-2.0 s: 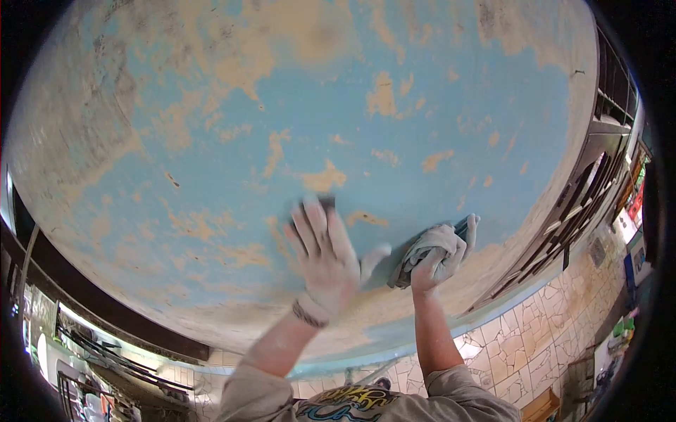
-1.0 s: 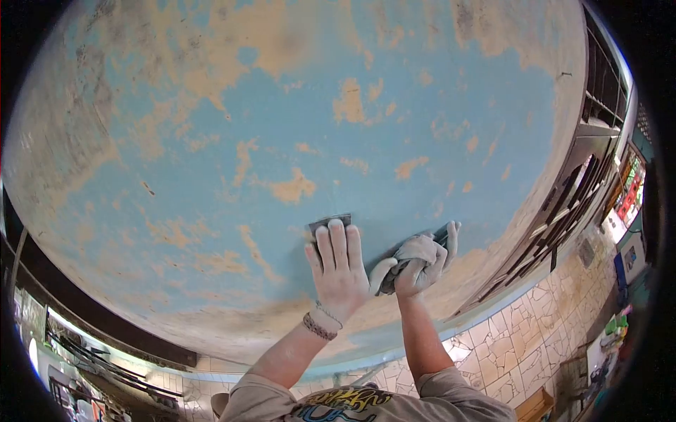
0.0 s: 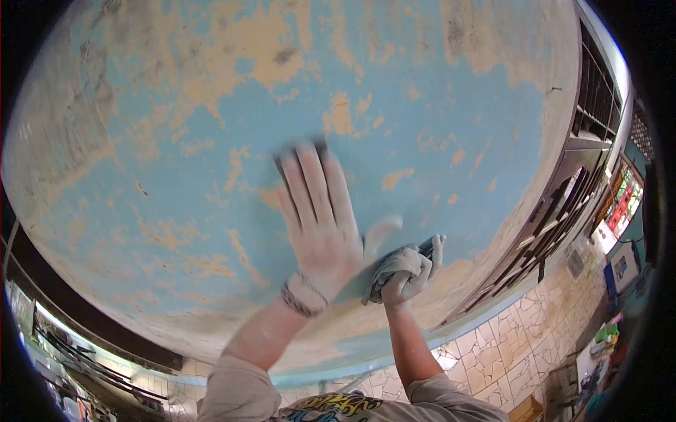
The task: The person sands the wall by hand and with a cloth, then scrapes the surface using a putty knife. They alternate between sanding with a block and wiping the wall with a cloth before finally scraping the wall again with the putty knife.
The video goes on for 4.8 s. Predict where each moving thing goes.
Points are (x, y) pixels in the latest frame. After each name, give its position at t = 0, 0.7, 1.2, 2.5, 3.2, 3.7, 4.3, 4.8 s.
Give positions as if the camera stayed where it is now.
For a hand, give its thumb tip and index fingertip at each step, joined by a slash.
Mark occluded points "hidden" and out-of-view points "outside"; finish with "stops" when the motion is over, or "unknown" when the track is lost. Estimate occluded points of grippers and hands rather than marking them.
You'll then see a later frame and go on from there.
dark grey sandpaper piece: (304, 169) (309, 198) (248, 203) hidden (267, 258) (268, 257) (270, 257) (268, 262)
grey cloth rag: (397, 270) (395, 270) (399, 269) (548, 123) (553, 124) (549, 123) (549, 123) (558, 125)
left hand: (397, 219)/(320, 155) (382, 250)/(320, 198) (322, 252)/(262, 202) unknown
right hand: (415, 263)/(411, 255) (415, 262)/(412, 255) (419, 259)/(416, 250) (567, 80)/(561, 74) (574, 82)/(567, 75) (568, 80)/(560, 71) (567, 83)/(561, 75) (578, 91)/(570, 85)

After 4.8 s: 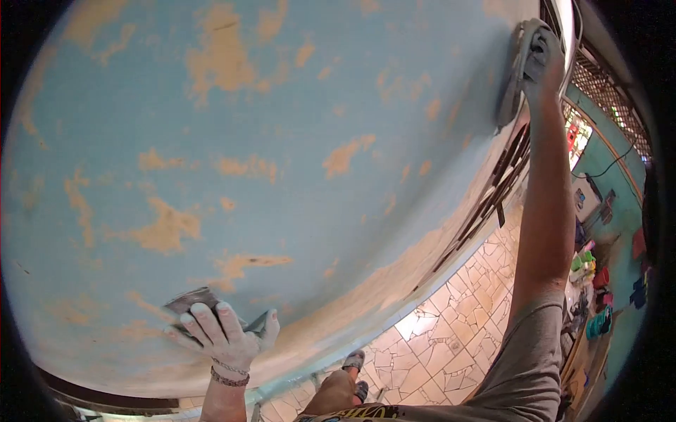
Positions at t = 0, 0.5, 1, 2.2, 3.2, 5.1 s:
dark grey sandpaper piece: (198, 307) (190, 300) (195, 288) (205, 278) (254, 234) (290, 310)
grey cloth rag: (522, 69) (517, 63) (493, 175) (402, 269) (438, 351) (158, 352)
left hand: (267, 313)/(217, 302) (263, 310)/(211, 299) (262, 309)/(214, 297) (269, 313)/(222, 295) (313, 286)/(276, 248) (128, 338)/(107, 310)
right hand: (544, 33)/(533, 27) (537, 26)/(524, 22) (518, 138)/(511, 130) (430, 254)/(429, 244) (465, 334)/(459, 331) (296, 314)/(309, 311)

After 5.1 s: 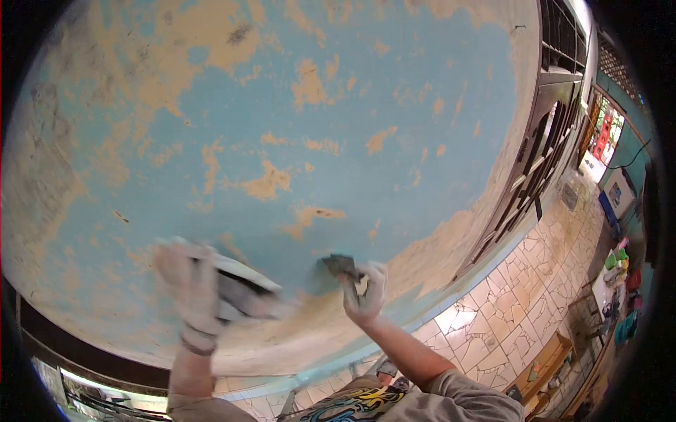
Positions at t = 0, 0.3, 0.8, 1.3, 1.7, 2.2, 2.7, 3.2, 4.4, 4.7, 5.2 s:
dark grey sandpaper piece: (341, 267) (340, 235) (281, 76) (282, 113) (273, 111) (278, 201) (330, 261) (350, 267) (364, 158) (394, 241) (390, 217)
grey cloth rag: (232, 290) (166, 254) (178, 253) (173, 255) (178, 256) (170, 255) (176, 257) (213, 285) (229, 283) stops
left hand: (207, 280)/(193, 256) (187, 268)/(140, 213) (190, 251)/(147, 208) (179, 250)/(138, 210) (176, 250)/(131, 211) (172, 249)/(124, 214) (172, 246)/(126, 212) (210, 278)/(173, 255) (220, 280)/(179, 259) (220, 278)/(177, 258) (223, 280)/(174, 262)
right hand: (345, 271)/(357, 267) (344, 248)/(345, 236) (266, 142)/(271, 81) (272, 180)/(271, 124) (263, 178)/(253, 124) (264, 222)/(248, 184) (309, 264)/(303, 244) (327, 270)/(327, 253) (357, 205)/(363, 175) (373, 247)/(379, 225) (370, 226)/(375, 200)

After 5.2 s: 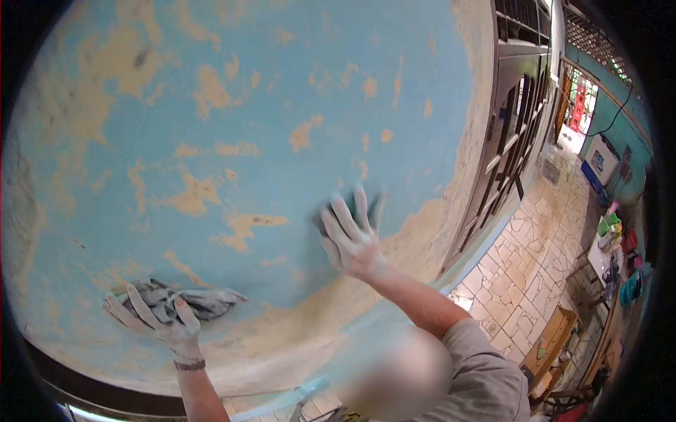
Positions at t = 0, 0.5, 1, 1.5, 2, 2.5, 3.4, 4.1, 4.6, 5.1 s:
dark grey sandpaper piece: (340, 217) (317, 157) (328, 106) outside outside outside (295, 33) hidden hidden hidden
left hand: (174, 299)/(127, 285) (173, 301)/(127, 285) (173, 299)/(124, 286) (175, 295)/(124, 285) (177, 293)/(126, 285) (183, 290)/(128, 282) (181, 291)/(125, 287) (176, 293)/(123, 290) stops
right hand: (320, 230)/(319, 201) (296, 178)/(298, 140) (306, 139)/(312, 96) (297, 33)/outside (235, 26)/outside (224, 50)/outside (229, 129)/(278, 7) unknown

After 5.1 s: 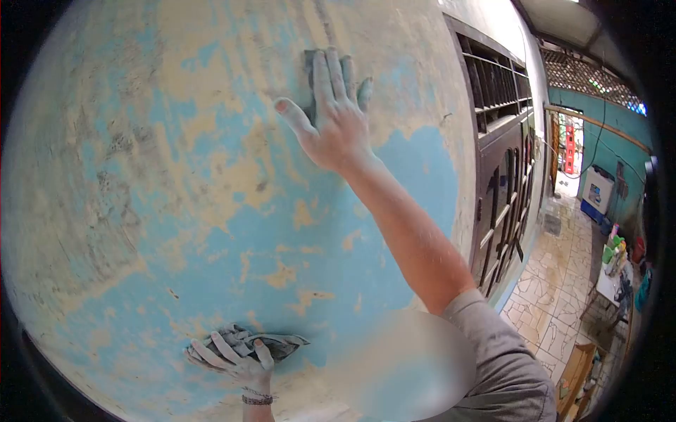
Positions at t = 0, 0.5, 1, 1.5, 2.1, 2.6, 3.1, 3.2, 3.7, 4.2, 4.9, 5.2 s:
dark grey sandpaper piece: (324, 73) (270, 114) (244, 139) (219, 167) (190, 85) (345, 198) (374, 174) (374, 160) (393, 175) (390, 207) (405, 144) (392, 155)
grey cloth rag: (248, 345) (246, 345) (243, 346) (251, 344) (256, 347) (247, 317) (258, 281) (263, 281) stops
left hand: (251, 340)/(210, 332) (254, 341)/(212, 332) (259, 342)/(213, 333) (265, 336)/(223, 326) (264, 339)/(229, 330) (246, 314)/(231, 284) (249, 273)/(235, 233) (253, 273)/(240, 232) (259, 276)/(245, 237) (258, 277)/(247, 236) (263, 278)/(243, 236) (265, 279)/(243, 236)
right hand: (282, 126)/(324, 70) (236, 186)/(263, 107) unknown

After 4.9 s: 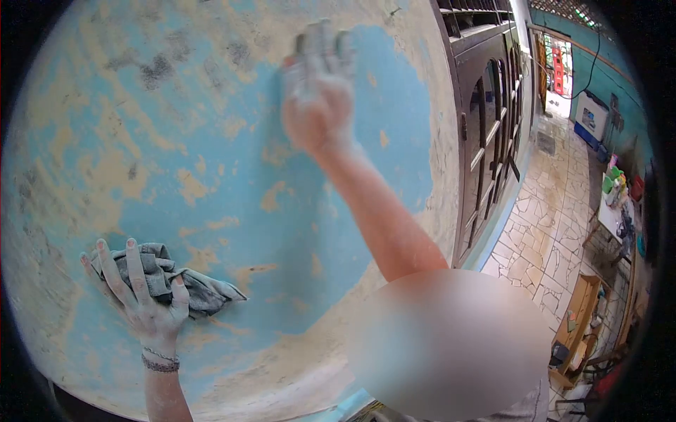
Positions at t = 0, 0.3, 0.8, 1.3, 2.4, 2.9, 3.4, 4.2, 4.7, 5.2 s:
dark grey sandpaper piece: (317, 51) (298, 70) (319, 65) (343, 191) (307, 84) (307, 108) (336, 178) (435, 313) (503, 387) (484, 360)
grey cloth rag: (172, 281) (171, 281) (170, 283) (171, 282) (182, 281) (189, 279) (192, 281) (190, 283) (366, 291) (254, 278)
left hand: (171, 274)/(128, 239) (172, 275)/(129, 239) (168, 272)/(127, 239) (166, 271)/(127, 237) (167, 269)/(132, 236) (176, 264)/(138, 232) (173, 267)/(140, 238) (168, 266)/(144, 242) (347, 297)/(347, 283) (256, 283)/(240, 267)
right hand: (266, 89)/(281, 45) (263, 106)/(271, 58) (281, 105)/(280, 67) (318, 184)/(319, 155) (305, 132)/(306, 101) (305, 145)/(307, 117) (332, 214)/(335, 190) (432, 311)/(437, 305) (501, 379)/(501, 380) (477, 348)/(481, 350)

